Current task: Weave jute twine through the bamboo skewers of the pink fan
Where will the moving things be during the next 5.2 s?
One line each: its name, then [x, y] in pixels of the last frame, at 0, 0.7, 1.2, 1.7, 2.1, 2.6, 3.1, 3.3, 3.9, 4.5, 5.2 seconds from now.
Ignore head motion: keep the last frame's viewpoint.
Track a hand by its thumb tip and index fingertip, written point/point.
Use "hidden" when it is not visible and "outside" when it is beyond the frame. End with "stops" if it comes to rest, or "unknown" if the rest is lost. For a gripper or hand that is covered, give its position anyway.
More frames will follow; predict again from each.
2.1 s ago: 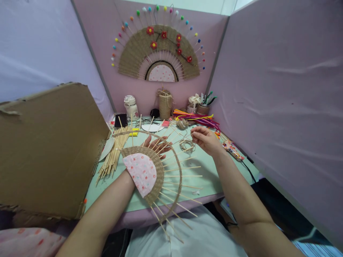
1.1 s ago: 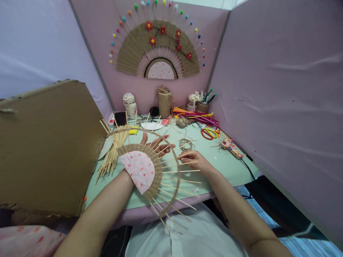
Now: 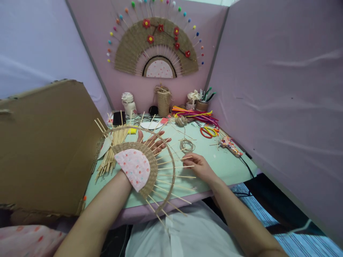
pink fan with bamboo skewers: [149, 165] [150, 159] [145, 138] [154, 118] [152, 126] [148, 124] [145, 123] [140, 124] [144, 122] [136, 118] [139, 126]
left hand: [145, 132]/[162, 132] [142, 130]/[158, 130] [145, 122]/[156, 121] [134, 127]/[156, 121] [152, 142]/[155, 134] [146, 143]/[147, 136] [145, 141]/[141, 133] [141, 140]/[142, 134] [146, 141]/[143, 134] [145, 139]/[137, 131] [144, 140]/[144, 133]
right hand: [184, 160]/[182, 160] [179, 161]/[175, 155] [179, 145]/[173, 141] [192, 132]/[184, 130] [187, 138]/[180, 136] [190, 140]/[179, 139] [184, 144]/[180, 139] [189, 141]/[181, 139] [180, 147]/[171, 147] [178, 148]/[173, 141] [187, 145]/[170, 147]

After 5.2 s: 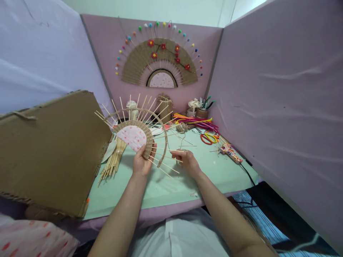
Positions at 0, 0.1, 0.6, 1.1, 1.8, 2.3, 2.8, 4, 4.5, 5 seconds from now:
pink fan with bamboo skewers: [142, 131] [140, 132] [132, 127] [128, 123] [150, 128] [147, 128] [142, 124] [134, 126] [145, 126] [151, 130]
left hand: [146, 145]/[146, 139] [145, 145]/[145, 138] [144, 143]/[136, 136] [142, 138]/[135, 132] [161, 137]/[161, 134] [166, 139]/[171, 138] [164, 139]/[169, 138] [164, 137]/[169, 135] [167, 138]/[171, 134] [169, 142]/[175, 140]
right hand: [186, 150]/[170, 152] [185, 150]/[170, 152] [176, 155]/[170, 151] [180, 153]/[173, 151] [186, 151]/[173, 153] [191, 147]/[176, 148] [191, 145]/[179, 150] [174, 157]/[171, 156] [177, 153]/[174, 153] [187, 150]/[186, 151]

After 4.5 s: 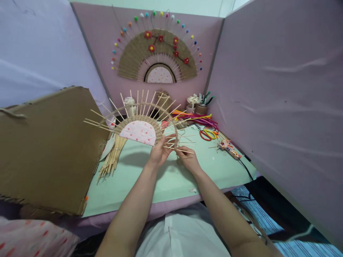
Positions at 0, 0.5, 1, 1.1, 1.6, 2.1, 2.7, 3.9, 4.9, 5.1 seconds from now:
pink fan with bamboo skewers: [143, 123] [149, 127] [148, 128] [148, 129] [141, 127] [162, 131] [163, 131] [158, 130] [174, 137] [173, 136]
loose length of jute twine: [181, 151] [185, 153] [185, 151] [185, 152] [185, 152] [186, 150] [187, 150] [190, 151] stops
left hand: [166, 135]/[170, 131] [168, 139]/[174, 136] [163, 137]/[167, 132] [163, 137]/[165, 131] [160, 137]/[162, 131] [173, 142]/[176, 135] [177, 145]/[178, 137] [171, 145]/[172, 137] [181, 156]/[186, 144] [177, 155]/[182, 144]
right hand: [176, 150]/[173, 150] [186, 146]/[185, 148] [189, 147]/[188, 147] [188, 147]/[187, 148] [190, 148]/[188, 147] [187, 146]/[187, 147] [190, 144]/[190, 146] [197, 146]/[196, 147] stops

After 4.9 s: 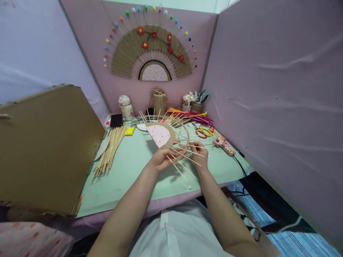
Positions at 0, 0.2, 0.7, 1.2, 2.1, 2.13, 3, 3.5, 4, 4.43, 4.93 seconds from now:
pink fan with bamboo skewers: [168, 135] [167, 134] [150, 136] [151, 136] [162, 143] [161, 143] [156, 140] [154, 141] [157, 142] [152, 140] [136, 136]
loose length of jute twine: [185, 148] [186, 148] [183, 148] [183, 149] [184, 149] [184, 149] [185, 150] [185, 151] [187, 153] [175, 148] [168, 153]
left hand: [175, 154]/[180, 142] [172, 154]/[177, 142] [155, 157]/[159, 145] [155, 159]/[160, 147] [164, 166]/[171, 152] [164, 166]/[171, 152] [156, 164]/[163, 152] [150, 167]/[159, 156] [149, 168]/[160, 156] [142, 167]/[154, 153] [127, 161]/[136, 145]
right hand: [191, 143]/[191, 146] [191, 143]/[192, 146] [185, 147]/[185, 147] [186, 147]/[187, 148] [185, 146]/[187, 146] [185, 146]/[187, 146] [190, 145]/[191, 144] [188, 149]/[189, 149] [190, 148]/[192, 148] [173, 147]/[172, 148] [186, 134]/[185, 136]

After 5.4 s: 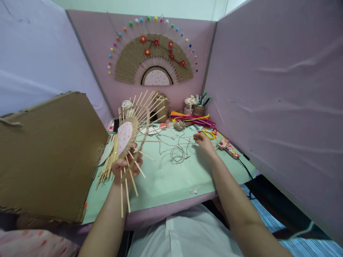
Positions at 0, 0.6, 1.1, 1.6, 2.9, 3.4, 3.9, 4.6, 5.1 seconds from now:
pink fan with bamboo skewers: [133, 138] [134, 141] [129, 142] [128, 142] [147, 160] [145, 163] [152, 165] [162, 151] [155, 165]
left hand: [126, 165]/[132, 148] [128, 165]/[135, 149] [126, 168]/[130, 151] [126, 169]/[131, 152] [140, 194]/[151, 176] [135, 200]/[148, 182] [142, 205]/[155, 187] [141, 150]/[150, 145] [145, 154]/[151, 150]
right hand: [196, 140]/[195, 135] [151, 143]/[155, 143] [191, 133]/[195, 134] unknown

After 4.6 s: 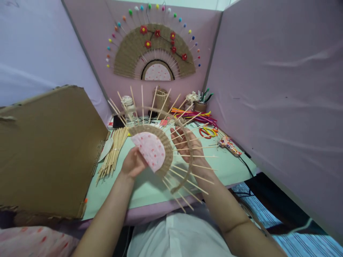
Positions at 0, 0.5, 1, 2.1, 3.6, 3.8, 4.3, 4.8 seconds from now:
pink fan with bamboo skewers: [163, 148] [155, 161] [154, 167] [155, 173] [160, 177] [160, 178] [161, 180] [161, 177]
left hand: [142, 146]/[151, 141] [146, 150]/[152, 147] [146, 153]/[151, 150] [147, 158]/[151, 156] [153, 163]/[157, 162] [153, 162]/[159, 161] [156, 165]/[157, 164] [155, 163]/[157, 162]
right hand: [185, 127]/[181, 129] [183, 139]/[184, 141] [193, 143]/[196, 146] [189, 141]/[192, 145] [186, 138]/[188, 141] [189, 137]/[192, 141] [193, 134]/[193, 135] [174, 136]/[176, 140]

